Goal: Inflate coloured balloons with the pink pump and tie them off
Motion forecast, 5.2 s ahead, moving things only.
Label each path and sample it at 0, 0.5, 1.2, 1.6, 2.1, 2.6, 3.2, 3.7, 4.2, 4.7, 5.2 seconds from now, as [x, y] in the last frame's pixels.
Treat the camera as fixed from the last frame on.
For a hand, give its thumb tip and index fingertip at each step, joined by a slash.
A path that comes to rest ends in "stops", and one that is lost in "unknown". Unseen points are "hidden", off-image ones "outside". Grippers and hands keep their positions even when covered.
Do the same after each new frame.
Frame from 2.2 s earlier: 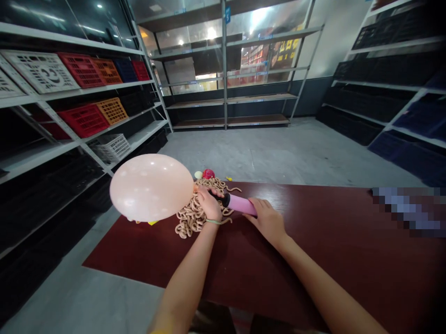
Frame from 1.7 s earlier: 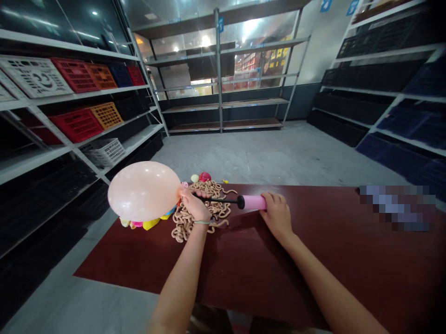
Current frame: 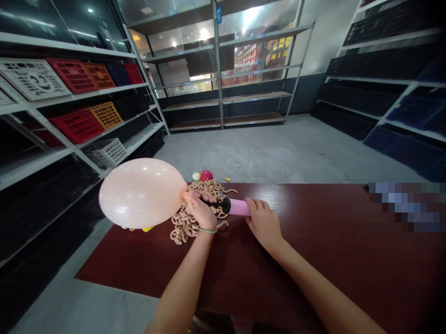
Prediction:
pale pink balloon: [143, 193] [134, 193] [144, 196] [91, 198] [140, 173] [224, 166] [227, 165] [225, 171] [234, 170] [241, 164] [241, 163]
pink hand pump: [235, 207] [242, 202] [226, 205] [230, 204] [225, 217] stops
left hand: [194, 189]/[199, 197] [181, 188]/[186, 195] [189, 185]/[194, 190] [145, 182]/[155, 188] [195, 185]/[203, 198] [215, 198]/[216, 207] [218, 202]/[219, 206] [217, 201]/[219, 204] [212, 193]/[215, 207] [220, 200]/[223, 202] [221, 204]/[224, 204]
right hand: [252, 213]/[246, 199] [260, 208]/[254, 195] [237, 216]/[236, 200] [241, 215]/[239, 199] [241, 222]/[232, 206] [236, 222]/[232, 207] [229, 205]/[209, 199] [219, 199]/[207, 193] [222, 194]/[213, 192] [229, 195]/[215, 192] [230, 194]/[213, 193]

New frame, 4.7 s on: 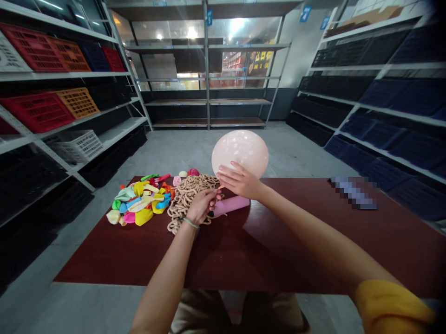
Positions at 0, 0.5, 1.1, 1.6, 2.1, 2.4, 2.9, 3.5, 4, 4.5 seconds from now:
pale pink balloon: [240, 157] [240, 155] [212, 160] [229, 164] [237, 171] [235, 166] [225, 163] [217, 156] [207, 146] [200, 152]
short beige string: hidden hidden hidden [222, 204] [212, 169] [204, 175] [208, 186] [208, 180] stops
left hand: [220, 190]/[221, 192] [221, 193]/[223, 194] [211, 190]/[211, 194] [211, 190]/[212, 193] [213, 190]/[215, 195] [213, 189]/[214, 190] [211, 187]/[213, 190] [203, 183]/[205, 184] [204, 185]/[206, 186] [200, 183]/[202, 184]
right hand: [227, 185]/[215, 182] [228, 185]/[213, 183] [216, 222]/[210, 222] [222, 196]/[221, 198] [214, 155]/[217, 155] [207, 167]/[205, 169] [210, 178]/[209, 182] [216, 181]/[216, 180] [207, 183]/[202, 179] [213, 179]/[209, 177]

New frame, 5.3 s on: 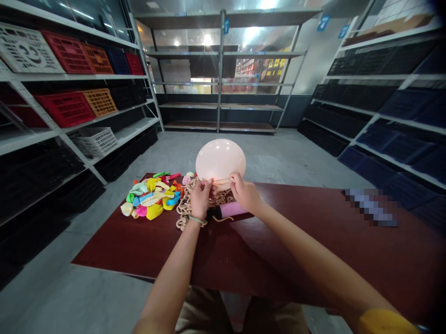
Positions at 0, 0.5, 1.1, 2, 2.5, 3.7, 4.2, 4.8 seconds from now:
pale pink balloon: [220, 163] [234, 169] [219, 166] [226, 167] [231, 167] [238, 168] [234, 162] [234, 168]
short beige string: [221, 181] [222, 182] [227, 184] [218, 183] [221, 184] [232, 196] [231, 197] [229, 200]
left hand: [212, 180]/[210, 186] [217, 184]/[219, 181] [228, 191]/[228, 197] [224, 188]/[224, 198] [223, 186]/[223, 198] [237, 200]/[233, 201] [233, 199]/[231, 199] [230, 198]/[228, 198]
right hand: [232, 181]/[230, 179] [229, 176]/[225, 175] [227, 177]/[226, 177] [227, 181]/[222, 182] [228, 181]/[227, 184] [239, 198]/[234, 197] [237, 201]/[237, 200] [237, 197]/[236, 196]

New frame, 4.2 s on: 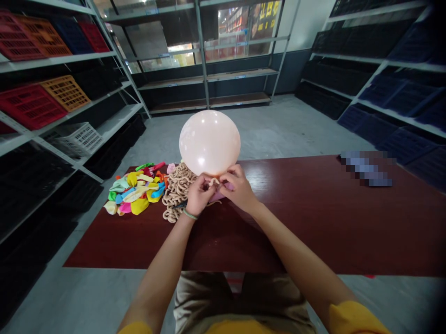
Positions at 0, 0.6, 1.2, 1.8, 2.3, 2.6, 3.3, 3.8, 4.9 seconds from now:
pale pink balloon: [210, 143] [210, 149] [208, 148] [220, 150] [220, 149] [220, 148] [245, 139] [207, 161] [207, 161]
short beige string: [213, 182] [211, 186] [212, 187] [213, 182] [213, 183] [213, 181] [212, 152] [233, 138] hidden
left hand: [216, 183]/[214, 184] [212, 183]/[211, 183] [214, 186]/[214, 183] [211, 180]/[211, 179] [213, 180]/[215, 180] [209, 180]/[212, 177] [211, 151]/[212, 151] [214, 159]/[213, 157] [160, 195]/[161, 194]
right hand: [220, 184]/[220, 184] [219, 182]/[217, 180] [219, 184]/[220, 185] [226, 177]/[225, 178] [225, 180]/[224, 180] [228, 177]/[228, 181] [239, 174]/[238, 170] [231, 178]/[229, 176] [198, 210]/[191, 205]

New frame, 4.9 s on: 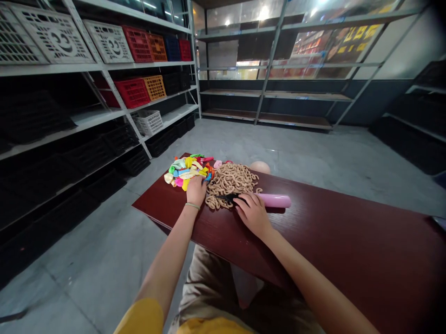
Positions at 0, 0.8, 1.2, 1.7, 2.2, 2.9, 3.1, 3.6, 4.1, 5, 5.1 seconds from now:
blue balloon: hidden [251, 190] [249, 193] [254, 187] [242, 175] [217, 167] [218, 167] [223, 168] [225, 170] stops
left hand: [207, 181]/[208, 181] [254, 183]/[253, 187] [253, 182]/[252, 187] [255, 191]/[253, 187] [242, 173]/[240, 174] [216, 166]/[216, 167] [218, 166]/[217, 167] [226, 166]/[220, 168] [229, 169]/[220, 168] [232, 169]/[237, 169] [231, 168]/[237, 169]
right hand: [239, 206]/[233, 200] [267, 191]/[261, 186] [255, 197]/[252, 195] [266, 192]/[264, 192] [263, 196]/[261, 191] [278, 206]/[277, 195] [276, 206]/[277, 194] [274, 205]/[276, 194] [274, 205]/[275, 194] [271, 203]/[273, 191] [270, 203]/[271, 191]

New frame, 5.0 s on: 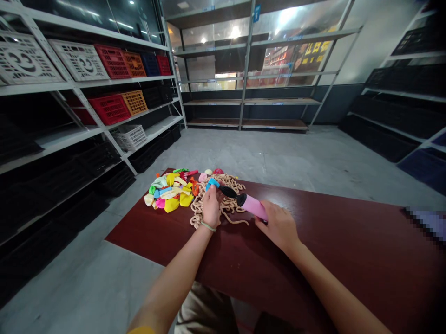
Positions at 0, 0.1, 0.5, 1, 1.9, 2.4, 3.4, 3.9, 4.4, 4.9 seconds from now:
pink hand pump: [251, 204] [249, 205] [257, 206] [257, 203] [253, 206] [260, 205] [256, 204] [253, 208] [257, 205] [271, 198]
blue balloon: [212, 184] [209, 186] [215, 183] [187, 170] [176, 167] [207, 167] [175, 142] [201, 170] [186, 172] [171, 173]
left hand: [214, 184]/[220, 183] [213, 183]/[220, 184] [223, 181]/[229, 186] [198, 174]/[203, 178] [196, 173]/[195, 178] [230, 179]/[230, 185] [200, 157]/[199, 163] [222, 178]/[223, 185] unknown
right hand: [259, 215]/[259, 203] [258, 216]/[257, 203] [258, 216]/[259, 199] [264, 213]/[259, 199] [258, 218]/[257, 204] [260, 217]/[260, 205] [258, 216]/[257, 204] [258, 219]/[258, 207] [264, 214]/[265, 203] [279, 206]/[277, 195]

